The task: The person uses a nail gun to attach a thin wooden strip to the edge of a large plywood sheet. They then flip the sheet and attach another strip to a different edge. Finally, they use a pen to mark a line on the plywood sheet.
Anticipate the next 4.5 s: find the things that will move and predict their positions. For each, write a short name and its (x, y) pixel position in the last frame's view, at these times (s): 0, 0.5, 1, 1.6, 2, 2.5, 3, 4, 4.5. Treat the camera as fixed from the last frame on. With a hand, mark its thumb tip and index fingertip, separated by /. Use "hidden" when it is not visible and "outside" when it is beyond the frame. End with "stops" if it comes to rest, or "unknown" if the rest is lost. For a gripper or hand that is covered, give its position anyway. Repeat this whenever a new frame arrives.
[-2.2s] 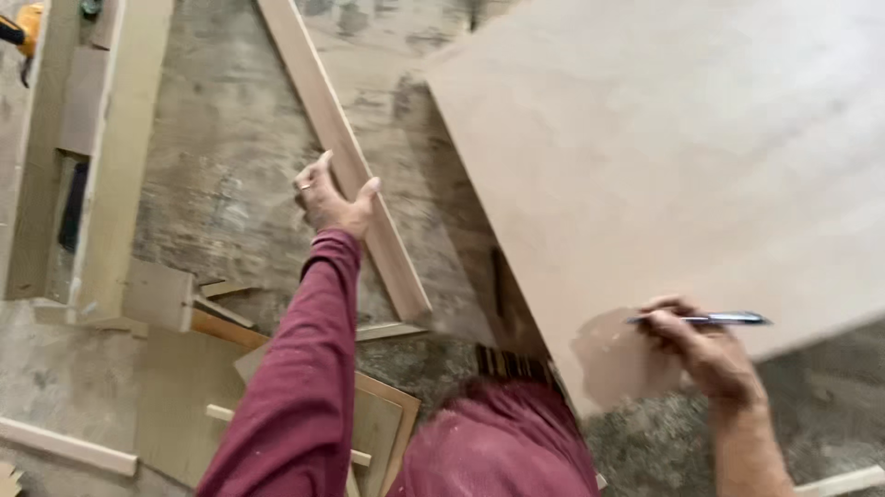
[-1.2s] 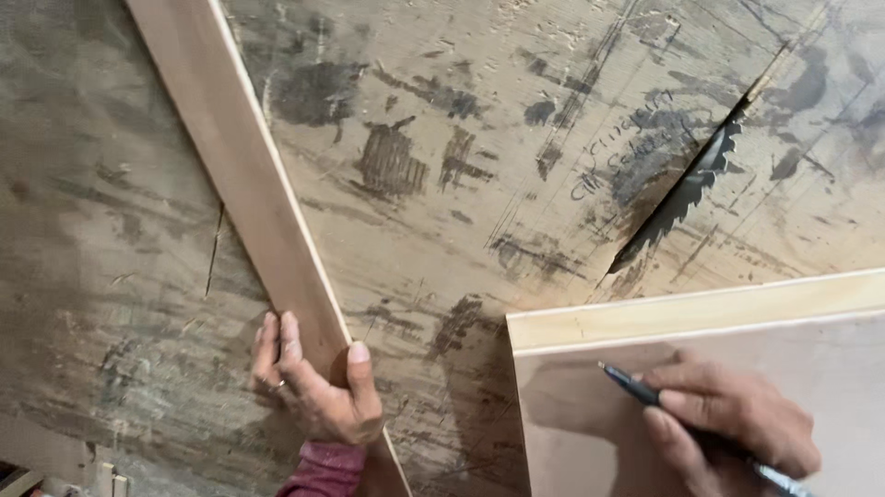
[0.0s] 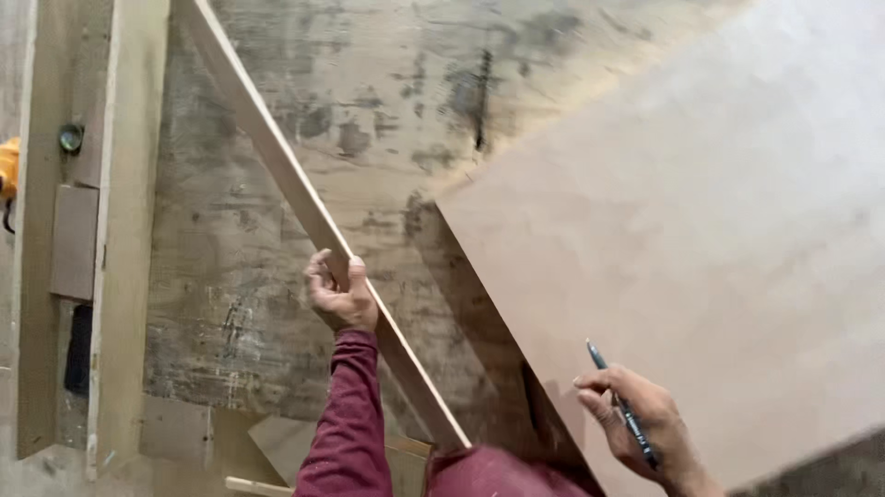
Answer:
long thin wooden strip: (312, 221) (466, 358) (570, 408) (578, 398) (573, 393) (568, 387) (570, 394) (563, 385) (561, 379)
black pen: (622, 405) outside outside outside outside outside outside outside outside
left hand: (358, 260)/(339, 254) (497, 384)/(411, 342) (566, 375)/(505, 336) (550, 309)/(476, 286) (551, 304)/(474, 279) (541, 298)/(468, 274) (544, 308)/(474, 283) (525, 292)/(455, 269) (526, 292)/(457, 269)
right hand: (592, 387)/(583, 381) outside outside outside outside outside outside outside outside

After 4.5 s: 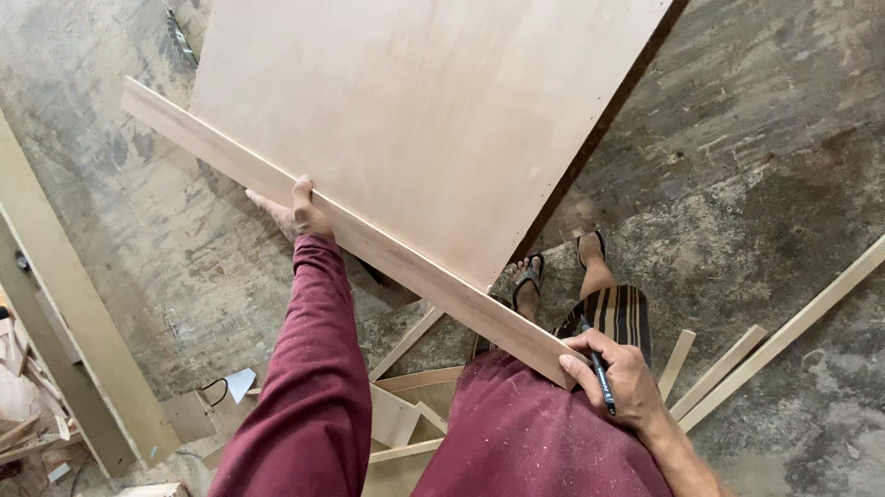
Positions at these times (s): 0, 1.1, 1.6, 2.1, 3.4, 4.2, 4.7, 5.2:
long thin wooden strip: (346, 231) (358, 234) (345, 227) (364, 225) (326, 220) hidden hidden outside
black pen: (599, 369) (605, 367) (600, 363) (506, 199) (522, 321) hidden hidden outside
large plywood sheet: (429, 69) (429, 69) (429, 69) (429, 69) (429, 69) (430, 14) (421, 49) (399, 112)
left hand: (304, 180)/(246, 195) (310, 182)/(254, 197) (299, 176)/(248, 193) (278, 188)/(248, 198) (276, 181)/(251, 188) (479, 291)/(474, 295) (376, 320)/(374, 328) (404, 302)/(379, 310)
right hand: (564, 359)/(562, 352) (571, 358)/(567, 352) (566, 354)/(565, 348) (456, 193)/(450, 160) (495, 325)/(489, 314) unknown

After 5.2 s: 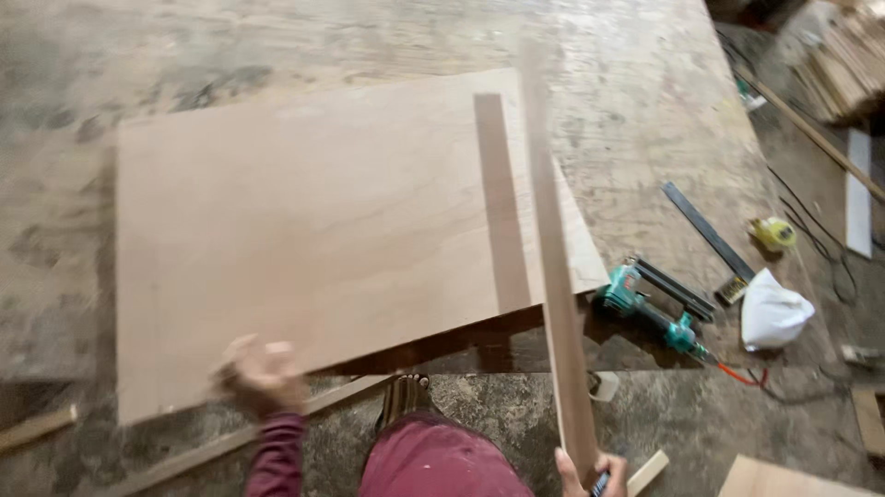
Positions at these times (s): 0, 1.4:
long thin wooden strip: (553, 255) (533, 218)
black pen: (600, 483) (636, 270)
large plywood sheet: (346, 228) (407, 246)
left hand: (263, 351)/(239, 347) (482, 314)/(483, 292)
right hand: (558, 449)/(589, 465) (618, 269)/(614, 269)

